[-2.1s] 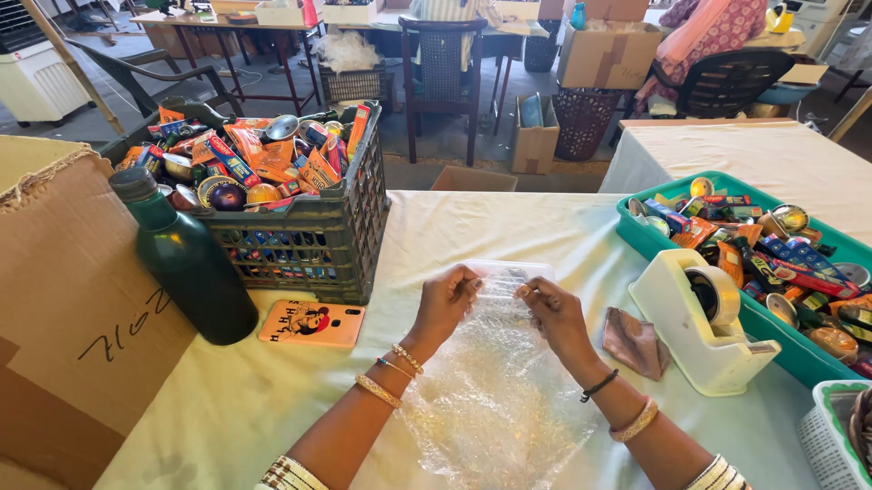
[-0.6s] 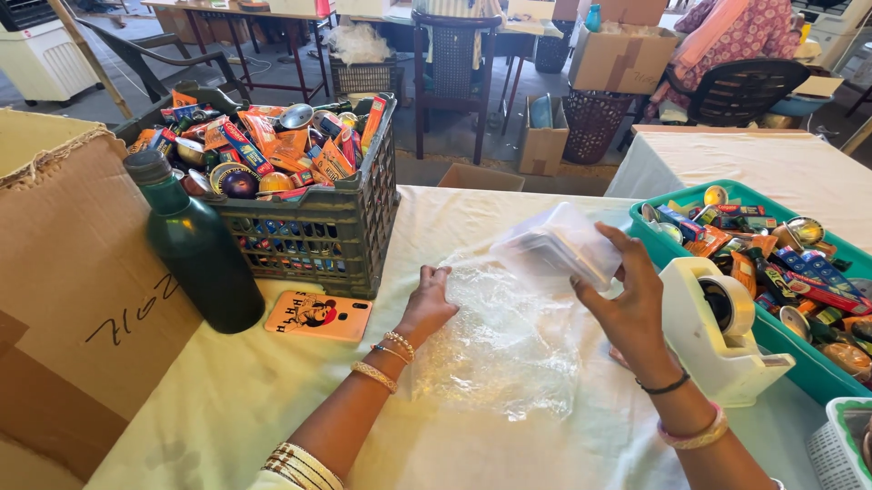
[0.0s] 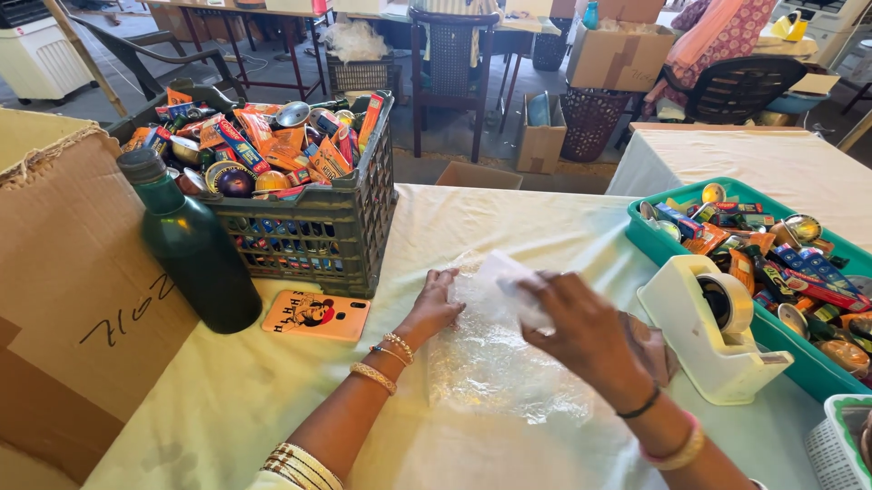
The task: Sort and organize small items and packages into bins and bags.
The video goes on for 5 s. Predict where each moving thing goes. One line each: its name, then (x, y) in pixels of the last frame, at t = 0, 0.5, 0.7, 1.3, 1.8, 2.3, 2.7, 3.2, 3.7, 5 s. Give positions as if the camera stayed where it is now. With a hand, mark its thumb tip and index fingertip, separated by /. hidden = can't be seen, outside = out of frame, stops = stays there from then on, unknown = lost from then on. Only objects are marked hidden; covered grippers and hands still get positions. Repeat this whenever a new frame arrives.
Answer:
clear bubble wrap sheet: (504, 347) (510, 336) (510, 336) (510, 336) (506, 328) (505, 324) (506, 340) (508, 346) (508, 344) (506, 324)
small clear plastic box with colorful contents: (520, 293) (508, 324) (498, 335) (502, 318) (503, 319) (507, 325) stops
left hand: (463, 306)/(459, 270) (451, 303)/(459, 270) (450, 304)/(458, 269) (439, 302)/(451, 264) (438, 292)/(449, 261) (449, 293)/(463, 278) (435, 288)/(444, 306) (499, 317)/(501, 295) (485, 310)/(482, 309) (512, 357)/(495, 329)
right hand: (524, 324)/(523, 283) (479, 377)/(458, 335) (490, 388)/(476, 312) (514, 359)/(519, 296) (516, 361)/(518, 298) (554, 298)/(573, 264) (576, 314)/(567, 309) (527, 322)/(525, 294) (541, 306)/(535, 299) (527, 329)/(530, 321)

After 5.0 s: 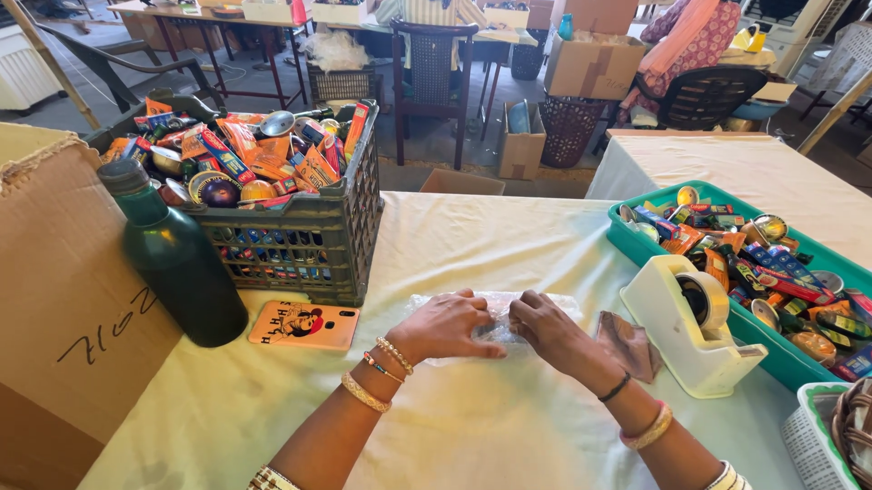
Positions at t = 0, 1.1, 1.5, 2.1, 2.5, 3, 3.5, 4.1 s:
left hand: (502, 357)/(484, 331) (481, 319)/(493, 314) (497, 333)/(493, 327) (494, 334)/(517, 321) (494, 331)/(507, 320) (507, 328)/(516, 317) (508, 337)/(528, 333) (509, 336)/(544, 318)
right hand: (515, 329)/(518, 321) (509, 326)/(504, 313) (504, 324)/(513, 316) (575, 351)/(547, 299) (546, 330)/(539, 288) (553, 342)/(552, 332) (547, 313)/(555, 307) (552, 302)/(555, 296)

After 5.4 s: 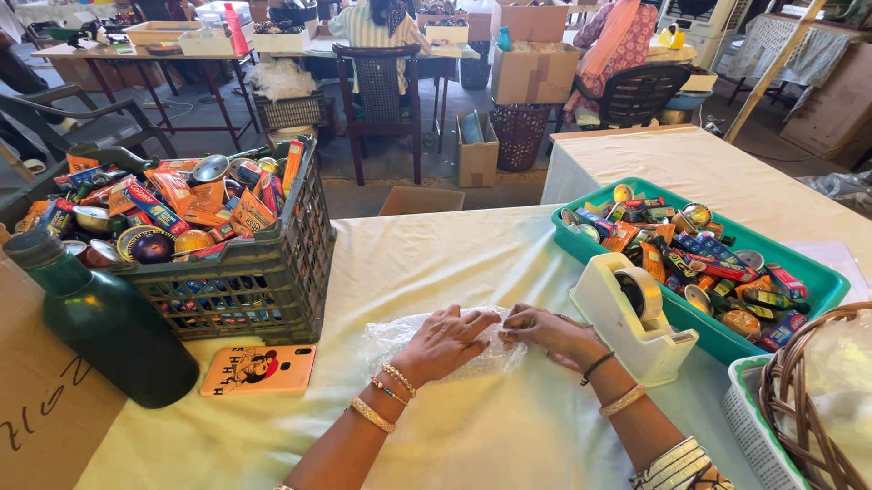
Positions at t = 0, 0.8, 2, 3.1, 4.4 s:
clear bubble wrap sheet: (444, 344) (442, 347) (436, 345) (431, 351) (428, 353)
left hand: (484, 346)/(497, 321) (496, 356)/(505, 338) (492, 351)/(486, 318) (488, 343)/(478, 321) (482, 336)/(478, 321)
right hand: (518, 327)/(513, 333) (500, 315)/(507, 316) (508, 330)/(506, 332) (494, 338)/(504, 296) (490, 327)/(489, 319)

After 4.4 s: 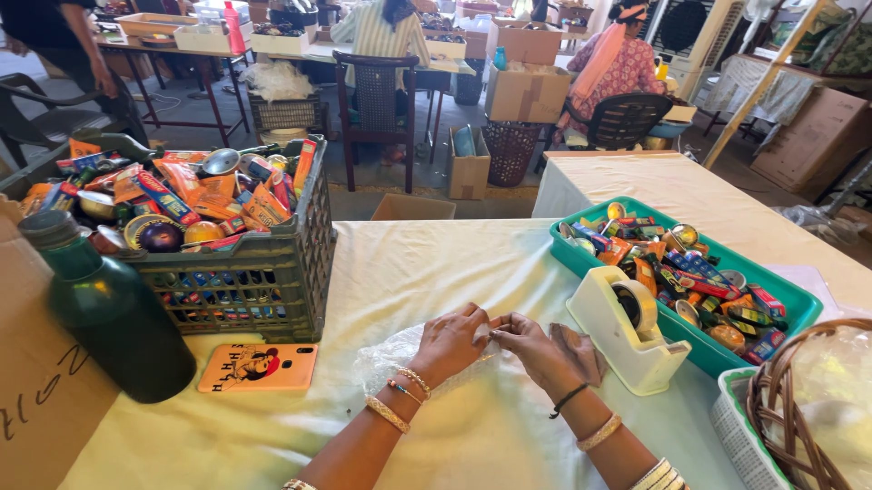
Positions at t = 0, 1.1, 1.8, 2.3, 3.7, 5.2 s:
clear bubble wrap sheet: (432, 355) (432, 356) (438, 359) (433, 363) (459, 360) (458, 341)
small clear plastic box with colorful contents: (443, 351) (445, 355) (444, 363) (438, 355) (460, 350) (459, 320)
left hand: (487, 340)/(484, 326) (477, 332)/(481, 310) (438, 337)/(432, 303) (427, 325)/(419, 297) (393, 308)/(408, 304) (408, 310)/(392, 292)
right hand: (492, 333)/(491, 325) (493, 337)/(494, 317) (493, 369)/(512, 385) (467, 379)/(458, 326) (495, 381)/(455, 314) (472, 337)/(471, 284)

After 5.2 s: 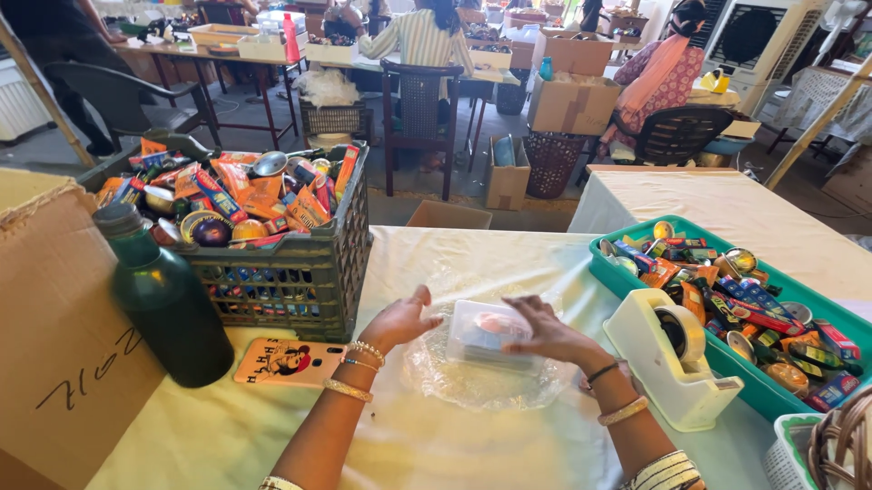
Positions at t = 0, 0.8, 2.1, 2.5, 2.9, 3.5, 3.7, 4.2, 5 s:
clear bubble wrap sheet: (488, 357) (485, 344) (476, 355) (477, 337) (478, 338) (482, 341) stops
left hand: (440, 321)/(425, 301) (462, 278)/(464, 275) (475, 365)/(474, 334) (481, 349)/(468, 338) (482, 359)/(478, 340) (467, 335)/(462, 332) (468, 336)/(462, 332) (457, 339)/(440, 320) (509, 341)/(506, 294)
right hand: (502, 353)/(505, 299) (551, 293)/(545, 294) (515, 418)/(503, 391) (506, 332)/(512, 330) (501, 335)/(501, 316) (506, 333)/(499, 327) (502, 331)/(495, 329) (485, 334)/(489, 323) (505, 331)/(495, 311)

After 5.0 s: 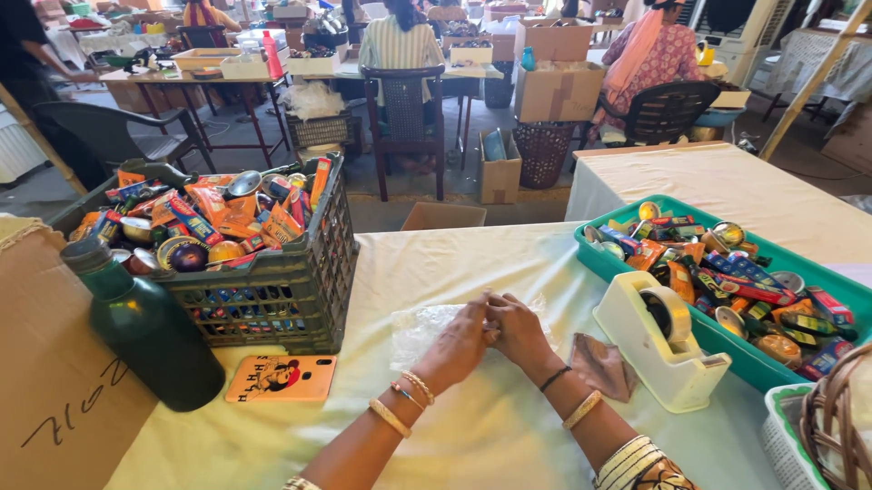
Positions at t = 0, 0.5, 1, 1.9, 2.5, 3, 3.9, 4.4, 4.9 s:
left hand: (490, 335)/(483, 289) (485, 334)/(491, 317) (485, 333)/(490, 325) stops
right hand: (486, 325)/(474, 307) (525, 294)/(525, 289) (543, 304)/(542, 311) (540, 333)/(530, 320) (538, 334)/(534, 327) (539, 326)/(535, 322) (551, 314)/(540, 295) (548, 322)/(544, 317) (534, 318)/(530, 305)

